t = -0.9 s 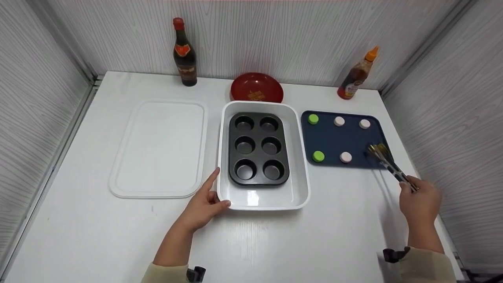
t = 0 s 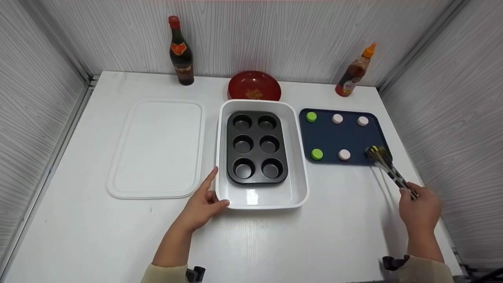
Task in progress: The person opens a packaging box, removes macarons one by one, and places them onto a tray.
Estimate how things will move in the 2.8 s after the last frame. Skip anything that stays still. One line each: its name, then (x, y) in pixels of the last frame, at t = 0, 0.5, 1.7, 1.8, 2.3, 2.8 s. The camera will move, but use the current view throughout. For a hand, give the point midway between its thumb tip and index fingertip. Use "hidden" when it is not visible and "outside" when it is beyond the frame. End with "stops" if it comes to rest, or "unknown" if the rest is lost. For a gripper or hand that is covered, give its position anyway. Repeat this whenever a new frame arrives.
right hand: (403, 182) (405, 185) (395, 170) (400, 173) (404, 177) (400, 182)

